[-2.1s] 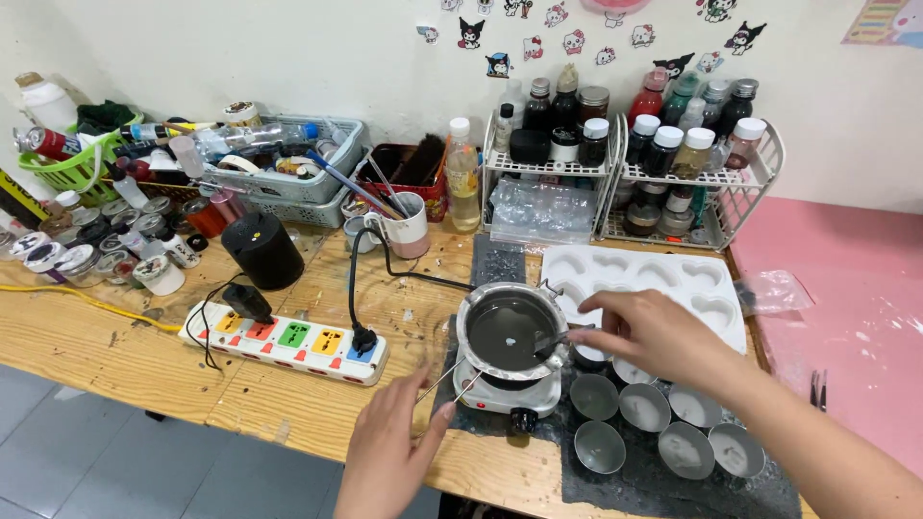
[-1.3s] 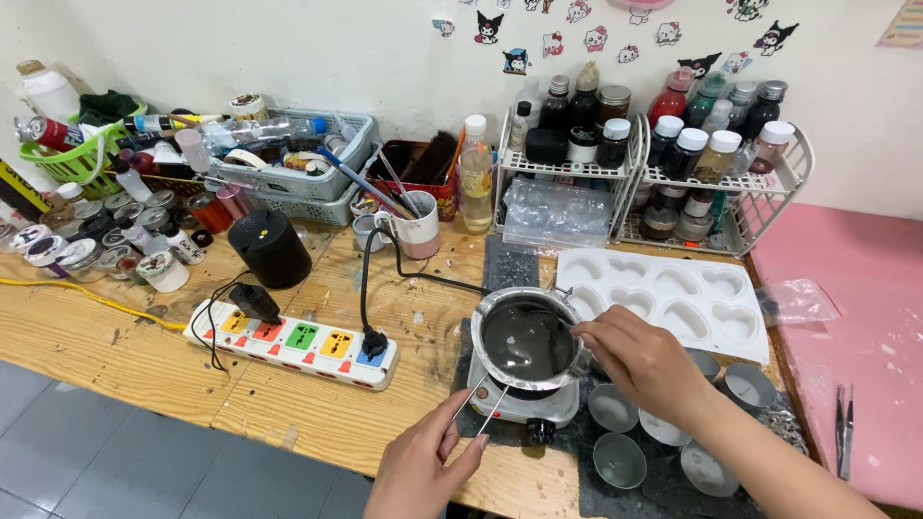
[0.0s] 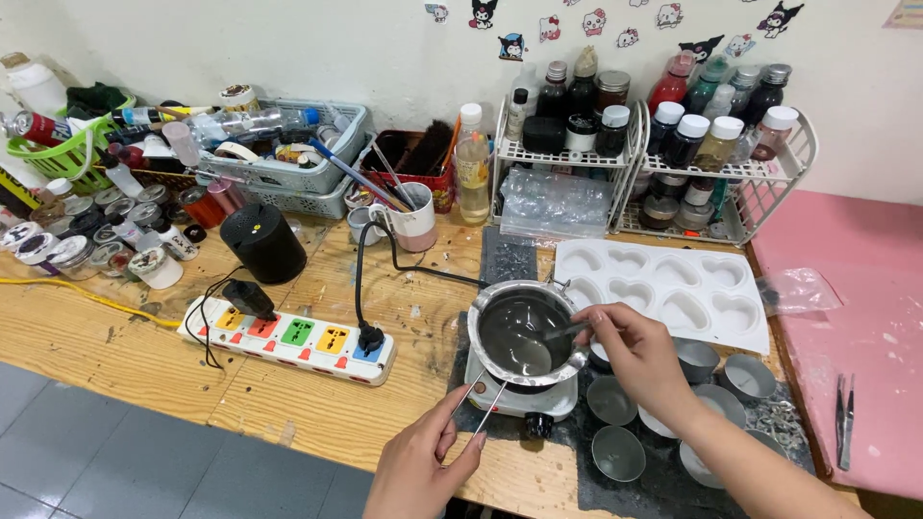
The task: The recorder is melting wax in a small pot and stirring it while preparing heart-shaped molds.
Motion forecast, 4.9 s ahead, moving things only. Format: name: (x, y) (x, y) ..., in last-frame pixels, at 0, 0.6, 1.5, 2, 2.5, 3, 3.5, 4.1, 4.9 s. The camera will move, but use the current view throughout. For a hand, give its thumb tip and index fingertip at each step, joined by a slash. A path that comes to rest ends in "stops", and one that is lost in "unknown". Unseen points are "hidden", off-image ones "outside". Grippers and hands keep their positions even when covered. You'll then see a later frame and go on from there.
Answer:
metal spoon: (564, 332) (571, 347) (578, 346) (573, 349) (580, 345) (585, 341) (586, 329) (568, 343) (573, 327)
left hand: (481, 442)/(466, 381) (458, 421)/(454, 370) (478, 400)/(447, 369) (473, 396)/(452, 364) (476, 397)/(455, 366) (481, 398)/(461, 369) (483, 400)/(462, 368) (484, 400)/(461, 371) (469, 391)/(453, 358)
right hand: (592, 322)/(576, 321) (603, 364)/(592, 351) (582, 356)/(581, 344) (589, 352)/(581, 341) (598, 343)/(590, 339) (608, 312)/(591, 320) (618, 319)/(604, 316) (589, 355)/(581, 340) (621, 347)/(590, 339)

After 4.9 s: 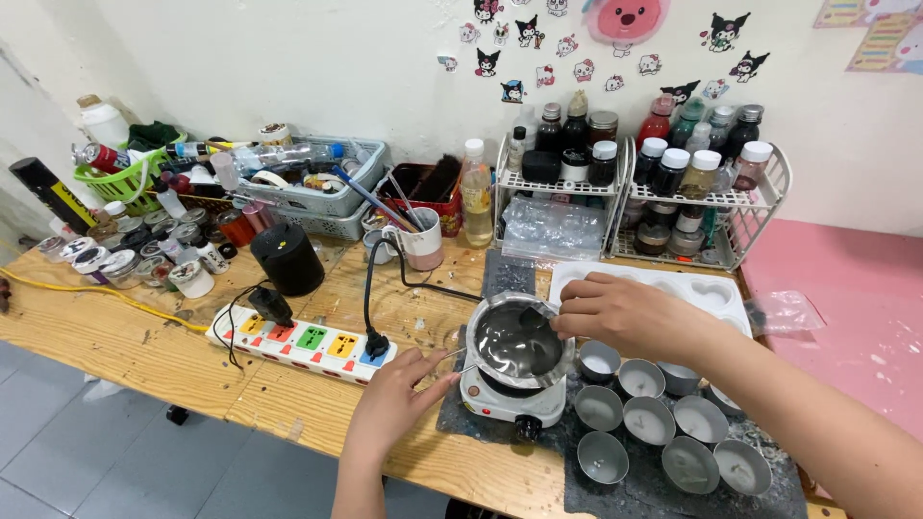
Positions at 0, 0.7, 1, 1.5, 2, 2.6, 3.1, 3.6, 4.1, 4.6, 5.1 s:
metal spoon: (545, 320) (547, 328) (537, 314) (534, 328) (544, 324) (540, 335) (556, 279) (584, 299) (547, 302) (542, 324) (538, 345)
left hand: (455, 379)/(444, 352) (460, 381)/(446, 356) (464, 384)/(451, 360) (466, 387)/(449, 362) (466, 387)/(449, 363) (468, 388)/(449, 361) (460, 382)/(449, 357) (457, 383)/(446, 356) (459, 383)/(447, 355) (474, 393)/(454, 372) (478, 396)/(459, 379)
right hand: (587, 338)/(559, 330) (592, 341)/(564, 334) (585, 338)/(552, 329) (572, 329)/(532, 325) (591, 334)/(541, 326) (580, 350)/(556, 342) (590, 299)/(578, 284) (642, 313)/(629, 308) (594, 324)/(576, 308) (534, 319)/(538, 317) (532, 298)/(547, 301)

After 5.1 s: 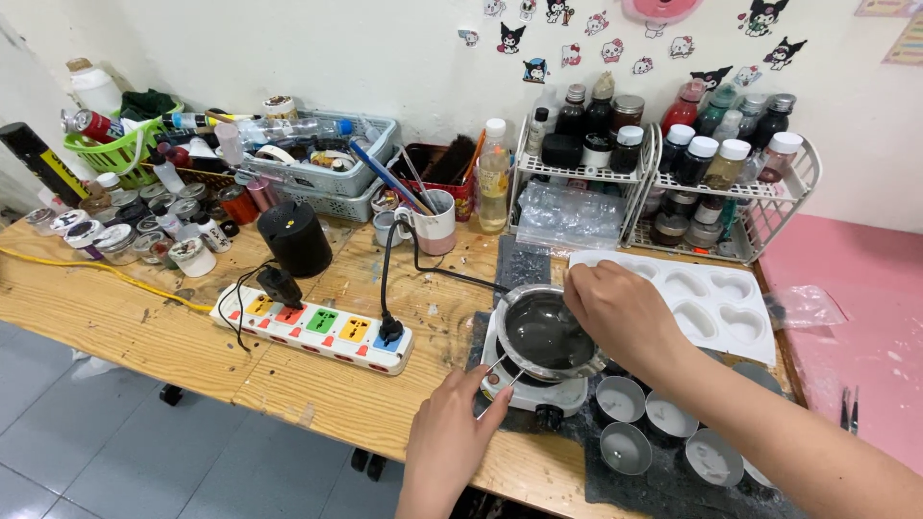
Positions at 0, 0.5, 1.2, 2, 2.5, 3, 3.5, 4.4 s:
metal spoon: (573, 339) (540, 336) (543, 321) (572, 348) (581, 320) (567, 307) (565, 331) (572, 320)
left hand: (509, 390)/(485, 371) (479, 367)/(465, 343) (473, 319)/(487, 300) (467, 329)/(488, 307) (514, 414)/(504, 400) (565, 416)/(567, 433) (574, 417)/(582, 437) (555, 401)/(594, 426)
right hand: (566, 290)/(583, 293) (556, 328)/(557, 324) (560, 321)/(557, 311) (589, 340)/(583, 336) (608, 293)/(596, 300) (619, 324)/(585, 312) (626, 342)/(581, 326) (638, 344)/(586, 323)

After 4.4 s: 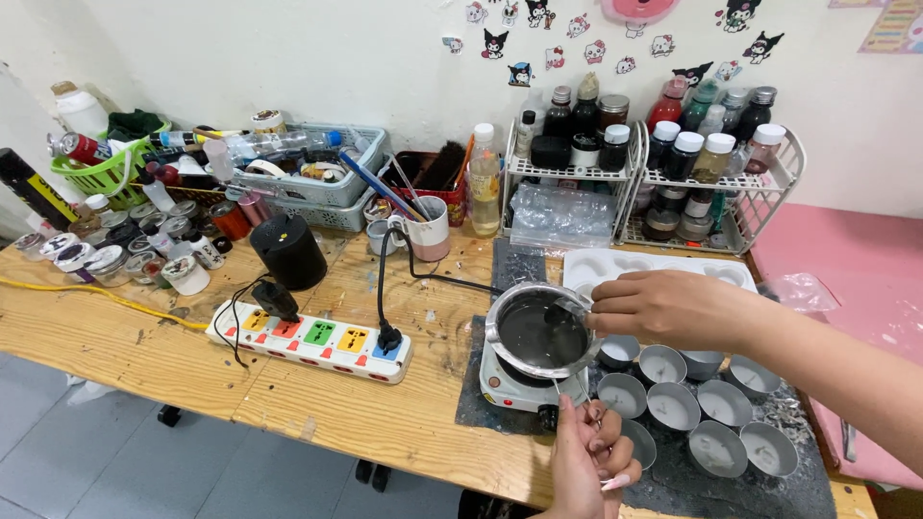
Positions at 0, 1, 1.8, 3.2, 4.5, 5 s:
metal spoon: (571, 314) (557, 311) (554, 307) (572, 294) (583, 299) (587, 302)
left hand: (559, 395)/(598, 418) (562, 395)/(604, 413) (557, 391)/(600, 409) (457, 302)/(477, 297) (514, 399)/(501, 375) (516, 412)/(498, 370)
right hand: (636, 334)/(586, 317) (597, 333)/(577, 317) (552, 281)/(572, 283) (568, 279)/(568, 275) (634, 277)/(615, 283) (608, 304)/(602, 299)

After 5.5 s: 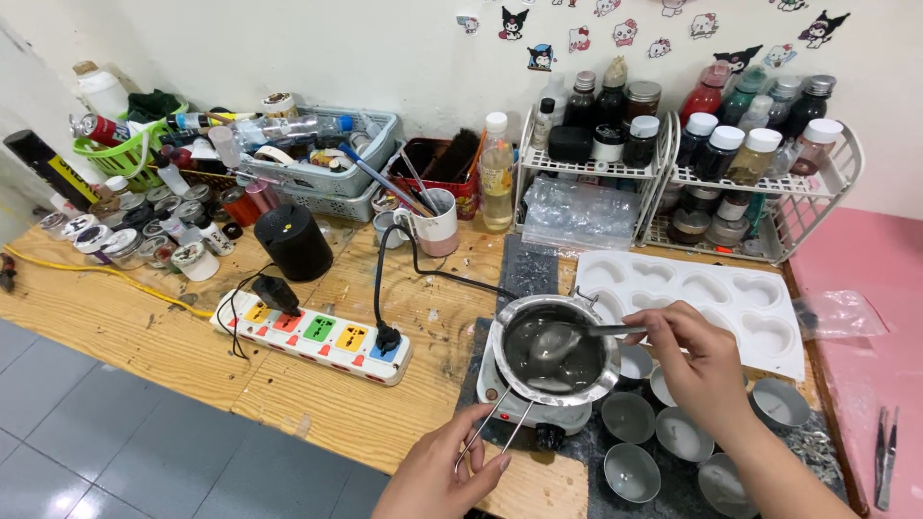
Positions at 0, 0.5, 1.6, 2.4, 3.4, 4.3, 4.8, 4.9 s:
metal spoon: (588, 332) (591, 332) (589, 331) (587, 355) (589, 364) (597, 351) (580, 362) (582, 354)
left hand: (504, 466)/(492, 409) (515, 476)/(493, 417) (536, 492)/(505, 416) (575, 476)/(586, 469) (600, 454)/(613, 477) (604, 480)/(618, 483) stops
right hand: (653, 318)/(631, 321) (616, 356)/(609, 339) (643, 342)/(629, 338) (621, 334)/(602, 338) (625, 379)/(619, 365) (648, 330)/(625, 335) (622, 368)/(616, 356) (611, 374)/(606, 360)

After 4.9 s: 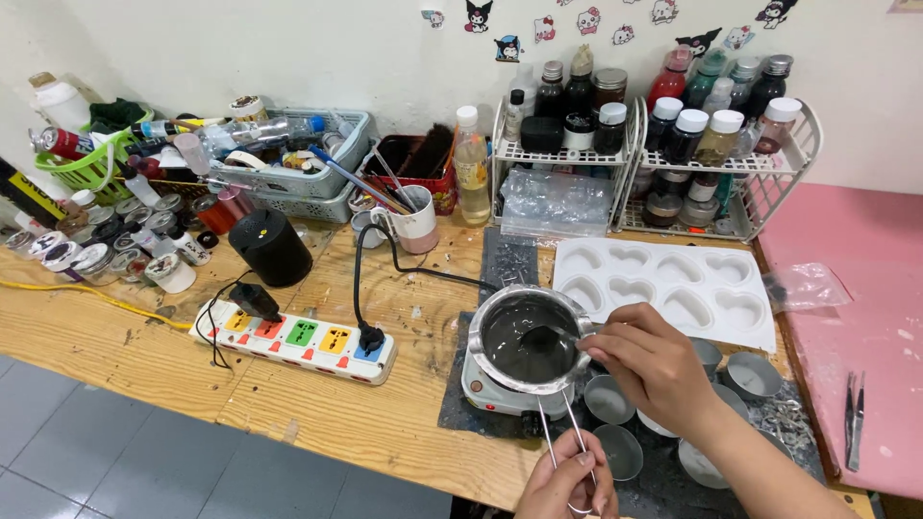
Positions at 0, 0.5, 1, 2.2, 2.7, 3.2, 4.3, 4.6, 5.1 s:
small round metal tin: hidden hidden (659, 362) (539, 333) (512, 343) stops
small round metal tin: (704, 356) (704, 356) (704, 356) (704, 356) (704, 356) (696, 358) (685, 367) (677, 351) (664, 362)
left hand: (592, 456)/(601, 457) (565, 434)/(598, 456) (554, 437)/(583, 459) (557, 439)/(584, 459) (560, 442)/(586, 462) (553, 446)/(577, 466) (549, 447)/(566, 467) stops
right hand: (590, 354)/(584, 340) (595, 346)/(589, 337) (640, 308)/(621, 292) (539, 312)/(538, 304) (577, 304)/(572, 290) (706, 379)/(704, 365) (735, 388)/(718, 369) (711, 376)/(702, 360) (716, 466)/(723, 425)

